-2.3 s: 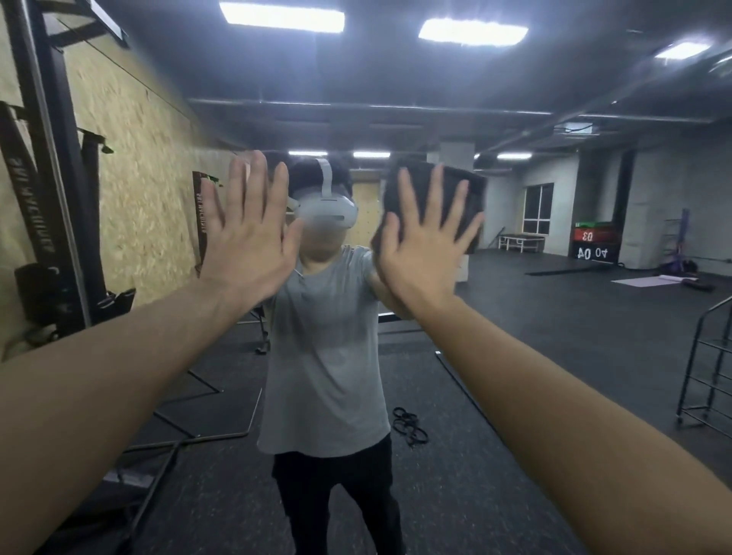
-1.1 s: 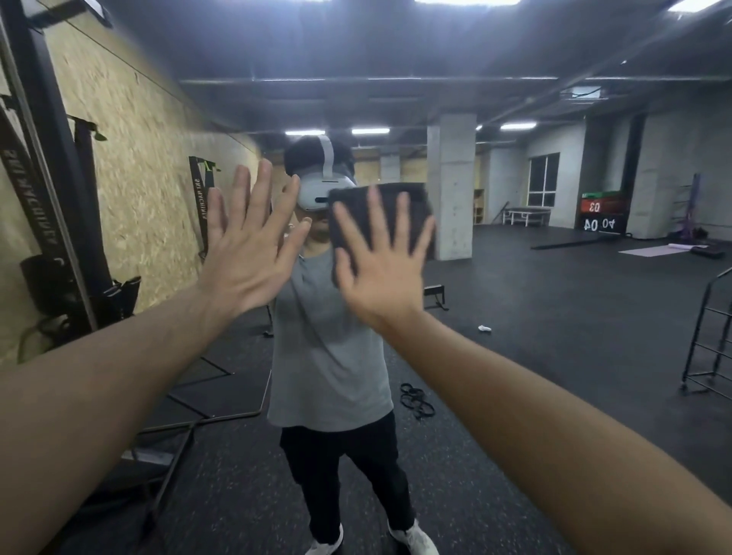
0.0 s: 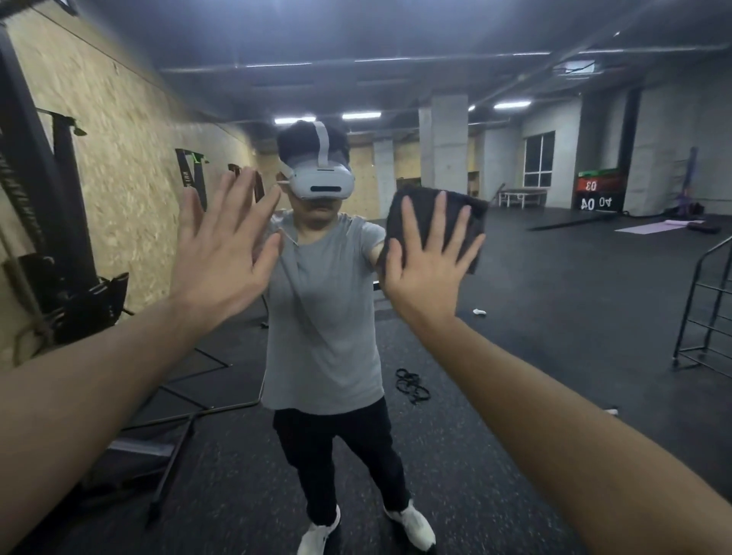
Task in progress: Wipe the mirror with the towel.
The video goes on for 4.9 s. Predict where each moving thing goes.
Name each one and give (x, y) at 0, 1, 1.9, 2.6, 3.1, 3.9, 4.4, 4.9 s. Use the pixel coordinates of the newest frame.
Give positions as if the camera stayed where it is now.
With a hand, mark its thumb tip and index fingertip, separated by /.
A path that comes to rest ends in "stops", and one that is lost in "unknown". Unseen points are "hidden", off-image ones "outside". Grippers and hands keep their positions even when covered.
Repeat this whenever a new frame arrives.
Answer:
folded dark gray towel: (436, 231) (536, 252) (278, 304) (541, 295) (352, 349) (515, 330) (439, 373) (302, 396)
left hand: (275, 232)/(270, 182) (278, 265)/(244, 212) (233, 311)/(230, 260) (312, 330)/(303, 278) (232, 374)/(227, 320) (331, 392)/(325, 341) (295, 424)/(285, 372) (242, 451)/(238, 397)
right hand: (398, 239)/(412, 198) (505, 257)/(523, 224) (248, 340)/(242, 309) (512, 300)/(524, 268) (315, 366)/(321, 328) (485, 339)/(495, 307) (406, 379)/(427, 346) (281, 434)/(265, 407)

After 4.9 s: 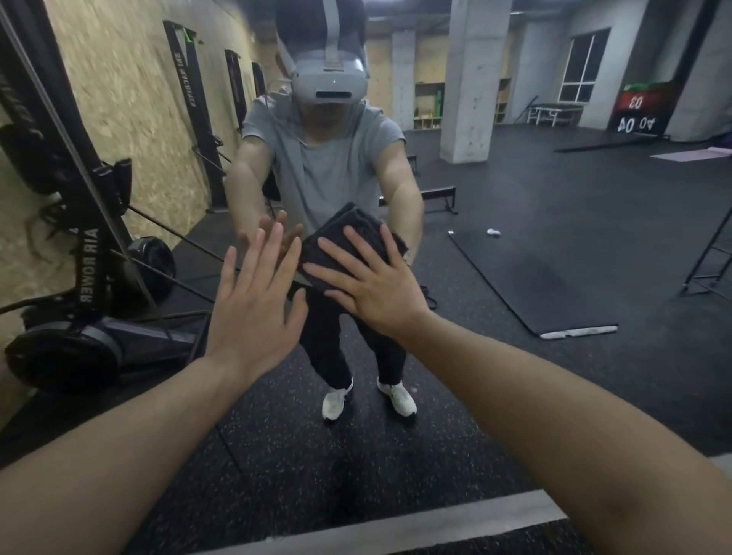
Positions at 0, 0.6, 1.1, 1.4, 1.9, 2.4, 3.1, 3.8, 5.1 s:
folded dark gray towel: (352, 248) (571, 259) (421, 305) (364, 329) (562, 306) (391, 332) (530, 349) (342, 369) (438, 377)
left hand: (296, 290)/(289, 238) (391, 298)/(390, 250) (316, 320)/(312, 281) (323, 325)/(310, 286) (359, 337)/(343, 298) (338, 365)/(335, 327) (377, 379)/(375, 346) (307, 405)/(300, 370) (373, 434)/(371, 400)
right hand: (330, 284)/(314, 255) (533, 273)/(544, 241) (385, 319)/(389, 289) (340, 360)/(327, 339) (535, 308)/(562, 278) (364, 353)/(361, 328) (510, 350)/(518, 322) (319, 395)/(306, 377) (412, 391)/(406, 368)

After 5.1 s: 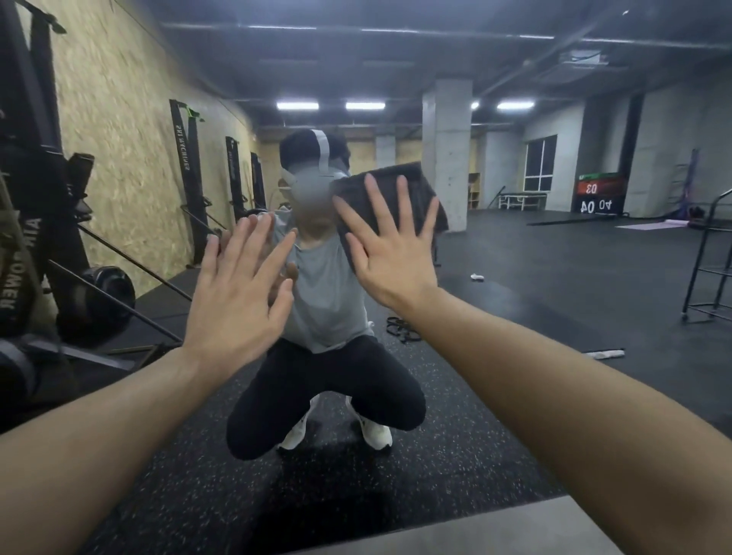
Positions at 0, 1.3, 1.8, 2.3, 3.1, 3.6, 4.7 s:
folded dark gray towel: (389, 211) (417, 265) (493, 299) (259, 303) (478, 334) (294, 373) (393, 401)
left hand: (286, 277)/(286, 227) (377, 279)/(379, 236) (354, 310)/(359, 267) (198, 352)/(190, 299) (272, 365)/(269, 316) (250, 371)/(250, 326) (255, 432)/(245, 382)
right hand: (353, 237)/(343, 198) (393, 299)/(382, 269) (462, 299)/(482, 266) (233, 345)/(214, 309) (451, 335)/(473, 306) (262, 408)/(249, 379) (359, 411)/(364, 379)

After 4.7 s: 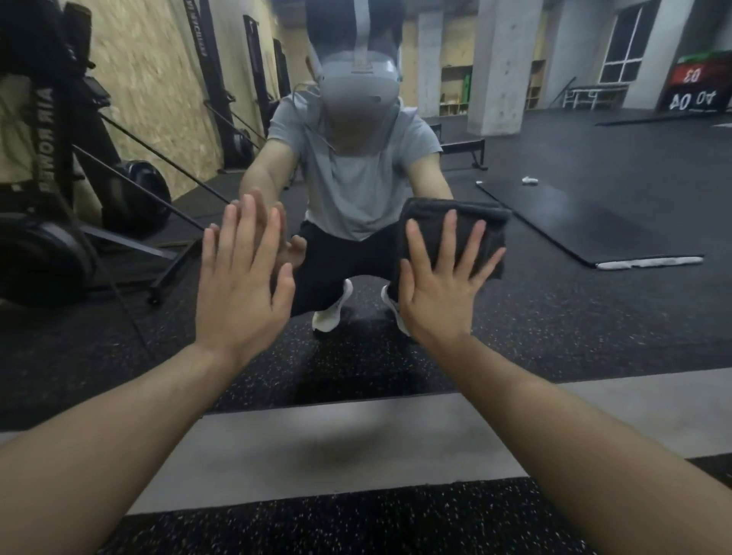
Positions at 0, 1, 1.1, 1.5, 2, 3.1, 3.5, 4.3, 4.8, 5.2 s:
folded dark gray towel: (451, 244) (477, 288) (515, 293) (471, 297) (328, 328) (416, 365) (386, 368) (472, 363) (288, 366) (354, 352)
left hand: (282, 265)/(266, 205) (333, 319)/(322, 266) (335, 317)/(322, 264) (331, 317)/(320, 267) (297, 352)/(294, 302) (325, 353)/(320, 304) (339, 366)/(337, 316) (342, 365)/(339, 319) (254, 388)/(250, 338) (269, 382)/(262, 333)
right hand: (407, 255)/(415, 216) (457, 322)/(436, 301) (493, 324)/(475, 302) (450, 334)/(431, 310) (311, 368)/(284, 344) (416, 399)/(383, 390) (395, 403)/(360, 394) (474, 386)/(443, 377) (287, 405)/(252, 396) (360, 381)/(329, 367)

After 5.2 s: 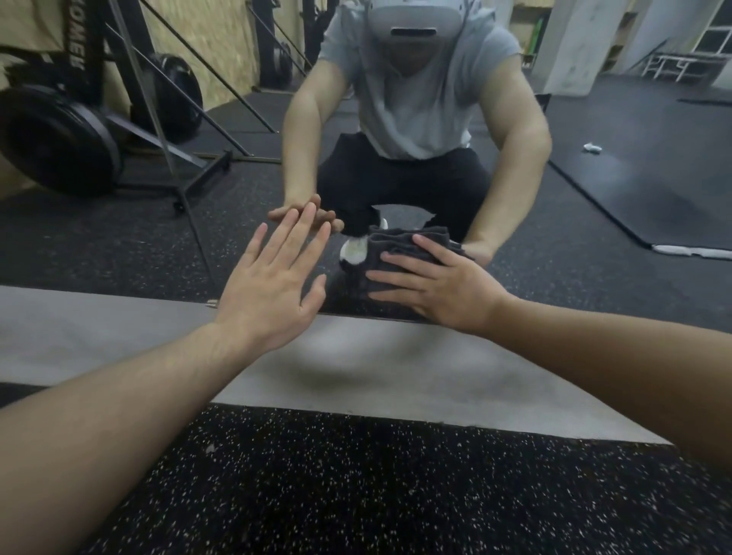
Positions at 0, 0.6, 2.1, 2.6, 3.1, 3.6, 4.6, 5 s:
folded dark gray towel: (412, 266) (362, 264) (275, 253) (230, 85) (223, 157) (449, 30) outside outside
left hand: (320, 275)/(319, 221) (269, 265)/(267, 208) (165, 223)/(164, 164) (97, 70)/outside (147, 105)/(134, 24) (187, 22)/outside outside outside
right hand: (414, 298)/(380, 278) (363, 306)/(322, 291) (267, 279)/(239, 262) (223, 142)/(178, 99) (215, 197)/(175, 166) (394, 76)/(396, 7) outside outside

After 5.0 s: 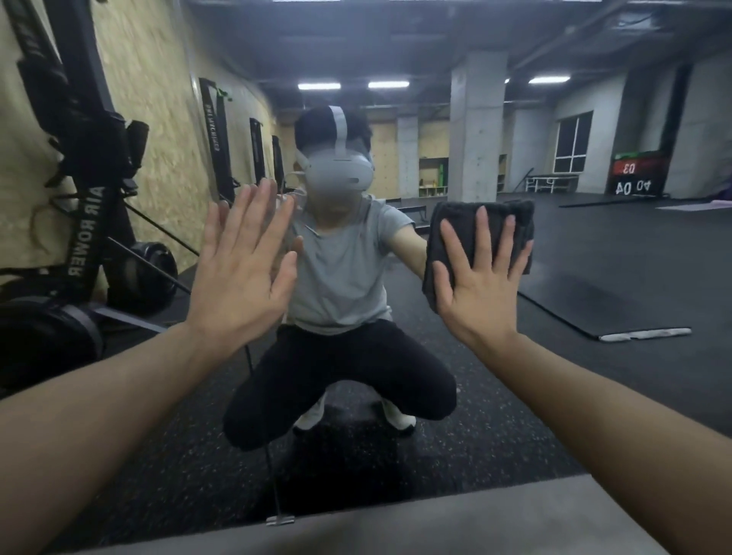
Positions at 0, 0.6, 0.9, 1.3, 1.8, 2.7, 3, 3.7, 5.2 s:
folded dark gray towel: (478, 249) (264, 259) (424, 209) (466, 178) (265, 158) (456, 76) (253, 51) (515, 34) outside
left hand: (289, 252)/(280, 193) (211, 246)/(203, 192) (217, 246)/(202, 190) (204, 179)/(187, 124) (186, 175)/(188, 133) (207, 79)/(180, 21) (189, 74)/(153, 6) (207, 45)/outside outside
right hand: (441, 257)/(451, 216) (248, 302)/(222, 274) (394, 238)/(387, 196) (428, 179)/(452, 133) (232, 209)/(213, 150) (409, 83)/(434, 25) (210, 109)/(192, 43) (476, 51)/outside outside

